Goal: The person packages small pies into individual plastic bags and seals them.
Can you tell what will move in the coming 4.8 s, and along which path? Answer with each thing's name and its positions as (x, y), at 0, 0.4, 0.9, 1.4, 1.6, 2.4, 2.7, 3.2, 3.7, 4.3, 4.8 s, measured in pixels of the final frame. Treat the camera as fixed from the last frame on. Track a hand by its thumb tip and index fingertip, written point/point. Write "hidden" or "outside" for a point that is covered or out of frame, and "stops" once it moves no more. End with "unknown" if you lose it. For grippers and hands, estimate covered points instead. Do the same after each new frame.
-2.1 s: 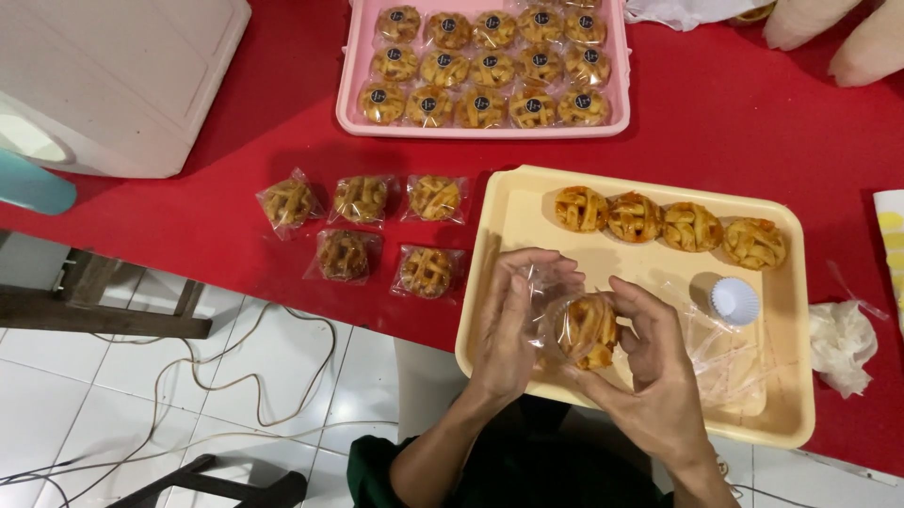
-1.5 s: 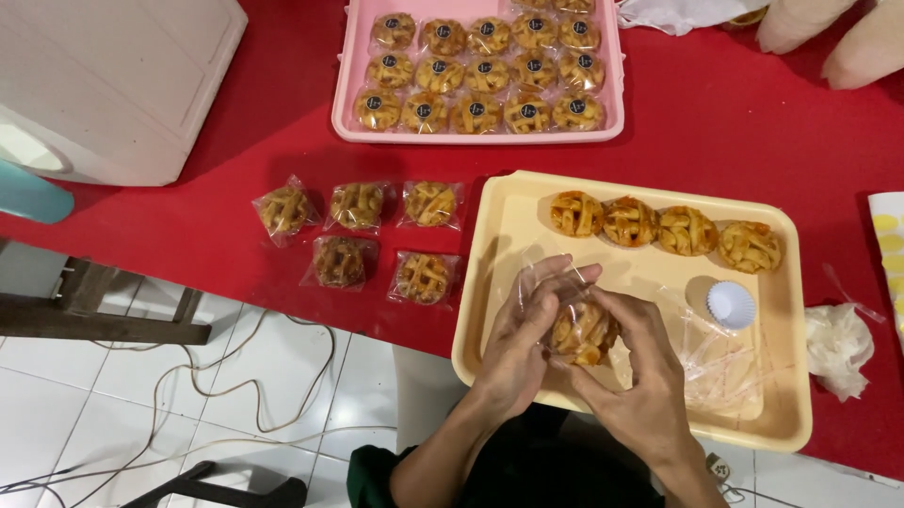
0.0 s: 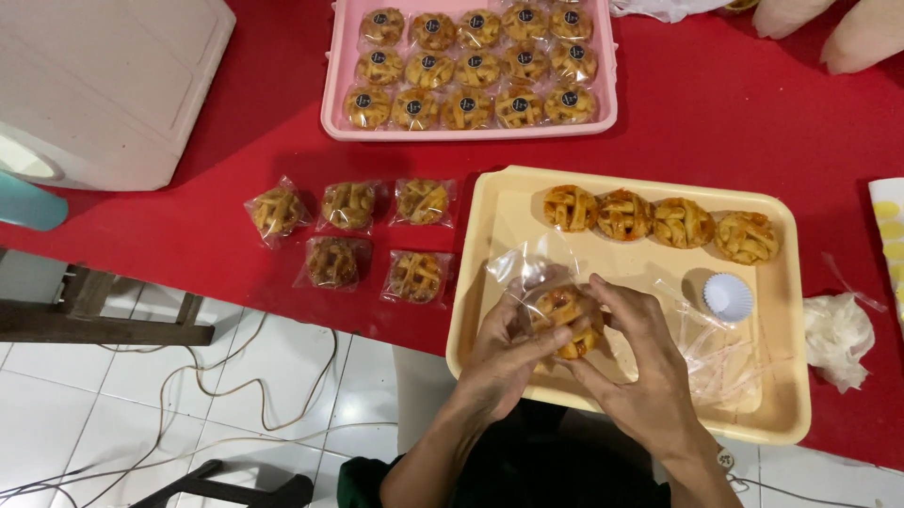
small lattice pie: (566, 320) (568, 314) (569, 313) (571, 307) (558, 299) (549, 294) (546, 290) (555, 299) (547, 292) (535, 285) (527, 281)
clear plastic bag: (544, 292) (558, 296) (561, 295) (560, 297) (549, 291) (544, 291) (545, 291) (552, 301) (544, 294) (533, 288) (525, 283)
left hand: (570, 332)/(559, 266) (562, 321)/(525, 246) (570, 329)/(530, 257) (579, 336)/(545, 271) (562, 322)/(537, 262) (563, 317)/(545, 270) (551, 310)/(535, 265) (535, 294)/(540, 268) (541, 300)/(537, 265) (548, 333)/(522, 283) (539, 318)/(533, 319)
right hand: (569, 364)/(596, 280) (566, 357)/(605, 271) (564, 354)/(607, 267) (569, 344)/(611, 266) (564, 358)/(593, 274) (562, 331)/(587, 267) (557, 332)/(579, 255) (556, 342)/(573, 255) (551, 334)/(573, 257) (545, 325)/(564, 243) (542, 326)/(558, 241)

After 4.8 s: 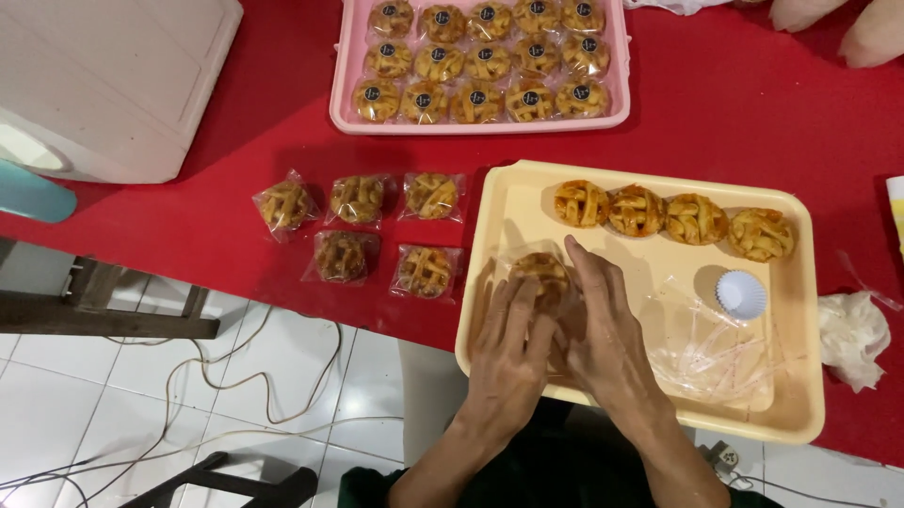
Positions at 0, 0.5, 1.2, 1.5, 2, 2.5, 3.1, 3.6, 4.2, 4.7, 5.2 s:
small lattice pie: (538, 278) (551, 279) (565, 295) (566, 299) (556, 299) (544, 294) (567, 320) (564, 329) (590, 333) (578, 352) (574, 355)
clear plastic bag: (537, 279) (549, 284) (576, 306) (576, 312) (565, 314) (555, 306) (572, 313) (574, 328) (589, 343) (585, 356) (580, 358)
left hand: (551, 315)/(545, 316) (549, 327)/(560, 321) (561, 314)/(588, 281) (582, 297)/(602, 286) (595, 282)/(566, 298) (571, 280)/(555, 282) (575, 315)/(576, 291) (565, 318)/(566, 321) (575, 333)/(568, 341) (577, 362)/(602, 337) (581, 360)/(593, 323)
right hand: (553, 323)/(571, 238) (555, 320)/(588, 242) (760, 332)/(780, 274) (840, 366)/(846, 324) (851, 354)/(853, 329) (572, 334)/(600, 303) (602, 291)/(593, 299) (597, 325)/(595, 316) (613, 363)/(600, 342) (602, 364)/(599, 347) (585, 376)/(593, 372)

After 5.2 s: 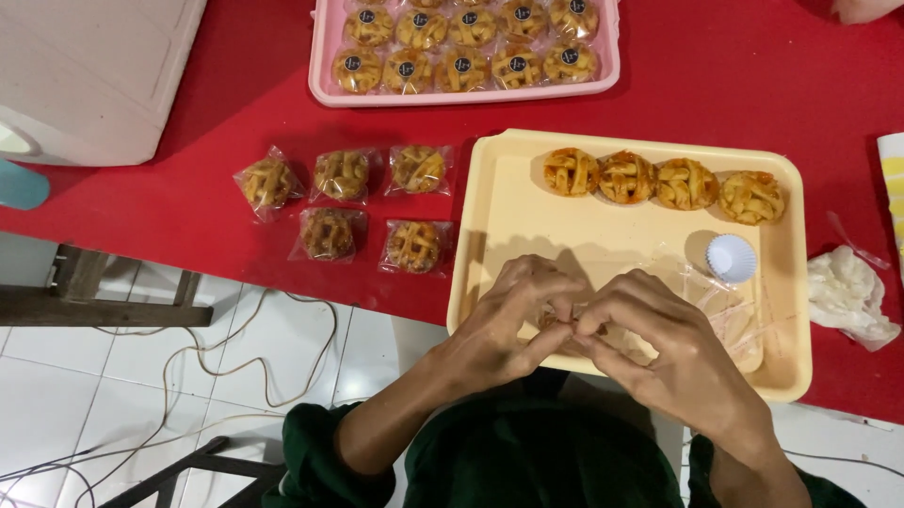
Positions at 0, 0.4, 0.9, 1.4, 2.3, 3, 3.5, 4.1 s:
small lattice pie: (565, 325) (569, 326) (579, 309) (590, 309) (590, 312) (574, 310) (557, 316) (564, 326)
clear plastic bag: (571, 327) (575, 330) (585, 310) (596, 306) (598, 314) (579, 314) (560, 319) (565, 329)
crumpled white tissue: (849, 295) (849, 295) (849, 295) (841, 275) (844, 303) stops
left hand: (572, 330)/(583, 291) (572, 333)/(589, 304) (572, 328)/(569, 300) (573, 332)/(570, 306) (569, 335)/(568, 311) (563, 324)/(561, 296) (542, 329)/(544, 304) (548, 348)/(547, 338)
right hand: (576, 344)/(584, 341) (601, 340)/(610, 348) (763, 308)/(761, 300) (839, 315)/(848, 268) outside (643, 331)/(637, 289) (593, 319)/(581, 319) (596, 353)/(595, 348)

